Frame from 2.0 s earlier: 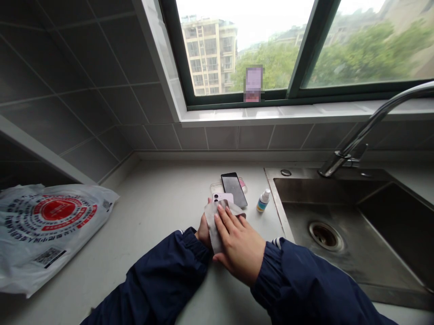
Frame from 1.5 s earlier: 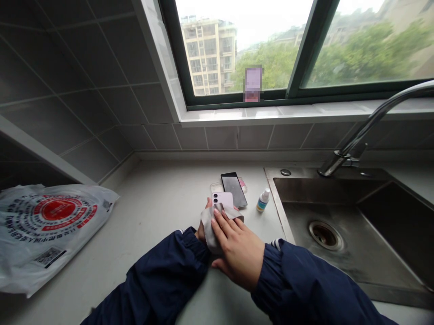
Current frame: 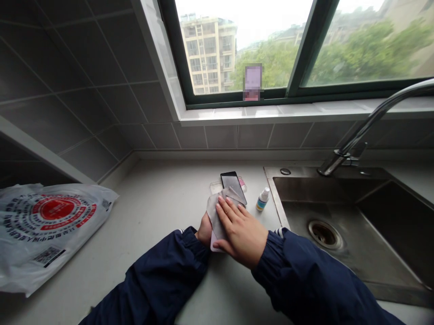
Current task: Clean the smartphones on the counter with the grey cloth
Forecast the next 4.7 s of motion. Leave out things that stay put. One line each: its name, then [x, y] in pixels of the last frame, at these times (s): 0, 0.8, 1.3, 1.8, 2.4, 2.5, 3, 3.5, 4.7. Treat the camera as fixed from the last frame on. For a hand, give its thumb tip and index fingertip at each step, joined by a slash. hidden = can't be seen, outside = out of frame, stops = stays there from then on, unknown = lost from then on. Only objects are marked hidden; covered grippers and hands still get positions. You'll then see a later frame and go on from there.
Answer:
grey cloth: [221, 208] [222, 209] [220, 216] [219, 216] [220, 215] [220, 217] [222, 216] [221, 217] [221, 200]
pale pink smartphone: [218, 211] [215, 227] [217, 206] [216, 206] [215, 207] [215, 207] [217, 210] [217, 208] [214, 221]
right hand: [215, 243]/[217, 205] [213, 243]/[219, 206] [204, 268]/[211, 220] [210, 256]/[214, 215] [207, 253]/[219, 211] [206, 258]/[218, 214] [211, 246]/[220, 210] [207, 256]/[218, 215] [206, 234]/[211, 205]

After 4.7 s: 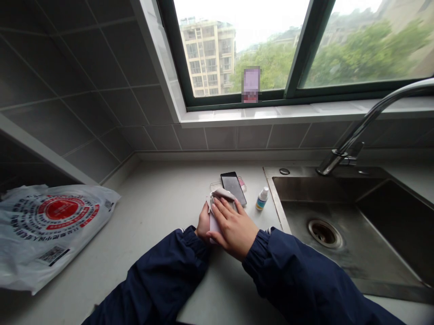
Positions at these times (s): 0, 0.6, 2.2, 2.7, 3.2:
grey cloth: [221, 199] [223, 206] [234, 234] [239, 231] [237, 229]
pale pink smartphone: [214, 219] [208, 205] [213, 194] stops
left hand: [211, 198]/[224, 195] [195, 193]/[218, 193] [209, 190]/[211, 185] [212, 192]/[202, 183] [213, 193]/[201, 182]
right hand: [207, 232]/[211, 204] [219, 219]/[212, 213] [232, 208]/[231, 207] [236, 201]/[237, 198] [237, 201]/[237, 198]

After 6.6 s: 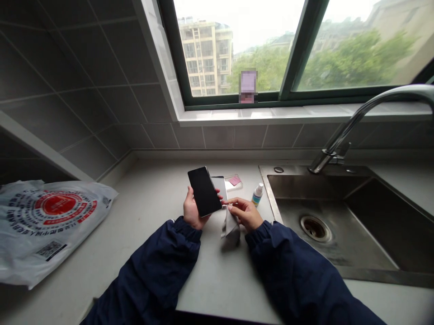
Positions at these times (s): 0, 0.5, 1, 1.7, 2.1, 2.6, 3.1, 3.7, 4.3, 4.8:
grey cloth: [231, 227] [235, 187] [216, 201] [232, 184] [223, 192] [220, 208] [221, 210] [235, 193] [225, 204] [230, 202]
black smartphone: [205, 191] [218, 200] [216, 197] [227, 211] [222, 210] [218, 196] [219, 201] [226, 211] [221, 205] [225, 210]
left hand: [192, 186]/[214, 187] [205, 191]/[228, 195] [206, 192]/[224, 191] [218, 197]/[232, 191] [210, 194]/[228, 192] [201, 192]/[228, 193] [205, 192]/[229, 192] [216, 196]/[238, 196] [206, 193]/[234, 200] [211, 198]/[238, 210]
right hand: [228, 205]/[226, 204] [238, 201]/[237, 188] [218, 223]/[214, 203] [225, 210]/[231, 186] [217, 222]/[214, 199] [219, 220]/[215, 220] [226, 211]/[222, 202] [231, 206]/[238, 184] [231, 205]/[230, 200] [233, 202]/[241, 201]

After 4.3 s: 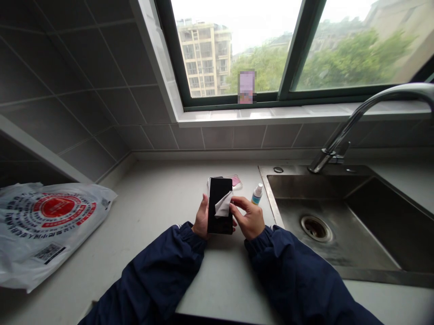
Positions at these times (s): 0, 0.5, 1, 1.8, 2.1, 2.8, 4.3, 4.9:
grey cloth: [224, 204] [229, 203] [233, 199] [230, 204] [234, 200] [247, 198] [230, 205] [228, 206]
black smartphone: [220, 206] [224, 211] [226, 211] [224, 211] [227, 214] [228, 217] [226, 212] [226, 213]
left hand: [205, 194]/[234, 200] [210, 198]/[237, 210] [213, 200]/[238, 214] [211, 197]/[237, 206] [215, 201]/[239, 214] [222, 210]/[239, 219] [224, 204]/[237, 208] [224, 206]/[233, 213]
right hand: [231, 205]/[229, 200] [232, 202]/[241, 202] [235, 199]/[239, 196] [228, 206]/[235, 194] [232, 201]/[239, 194] [244, 193]/[239, 199] [234, 200]/[243, 197] [234, 206]/[230, 205]

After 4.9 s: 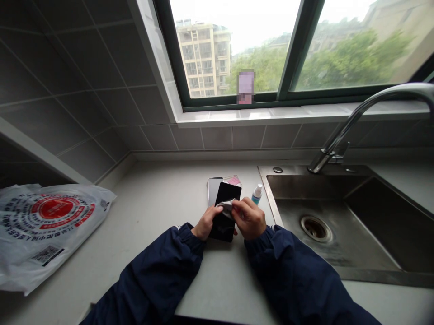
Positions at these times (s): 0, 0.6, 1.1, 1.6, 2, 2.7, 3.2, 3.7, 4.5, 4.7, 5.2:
grey cloth: [228, 207] [226, 204] [229, 196] [228, 196] [227, 197] [227, 199] [223, 201] [221, 200] [226, 194] [218, 202] [212, 213]
black smartphone: [225, 214] [224, 217] [222, 216] [222, 217] [221, 215] [222, 215] [220, 212] [219, 208] [220, 213] [218, 204] [208, 198]
left hand: [223, 207]/[232, 214] [220, 202]/[236, 210] [216, 198]/[230, 197] [217, 198]/[233, 197] [215, 198]/[231, 194] [215, 197]/[233, 196] [210, 195]/[228, 192] [207, 193]/[227, 191] [208, 197]/[224, 191] [201, 194]/[224, 192] [188, 190]/[217, 190]
right hand: [234, 207]/[229, 206] [230, 209]/[225, 204] [225, 214]/[219, 201] [225, 213]/[222, 196] [222, 215]/[221, 196] [223, 214]/[221, 195] [219, 218]/[217, 199] [217, 223]/[216, 200] [219, 218]/[219, 195] [215, 225]/[211, 205] [212, 231]/[207, 214]

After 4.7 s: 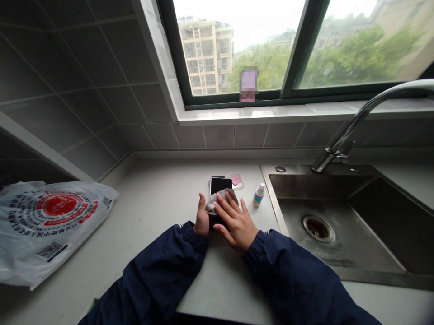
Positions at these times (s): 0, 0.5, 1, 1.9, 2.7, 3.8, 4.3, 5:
grey cloth: [220, 201] [214, 211] [223, 197] [220, 200] [216, 209] [223, 199] [217, 215] [228, 193]
black smartphone: [220, 203] [209, 197] [220, 208] [218, 203] [214, 195] [223, 211] [217, 197] [224, 220]
left hand: [202, 192]/[225, 191] [190, 188]/[219, 189] [205, 195]/[229, 192] [202, 193]/[227, 191] [195, 190]/[223, 189] [204, 196]/[229, 192] [196, 188]/[230, 191] [212, 200]/[237, 194]
right hand: [217, 224]/[213, 204] [214, 230]/[209, 213] [217, 222]/[221, 195] [218, 223]/[217, 199] [212, 234]/[209, 212] [218, 223]/[217, 198] [215, 231]/[207, 221] [222, 216]/[226, 191]

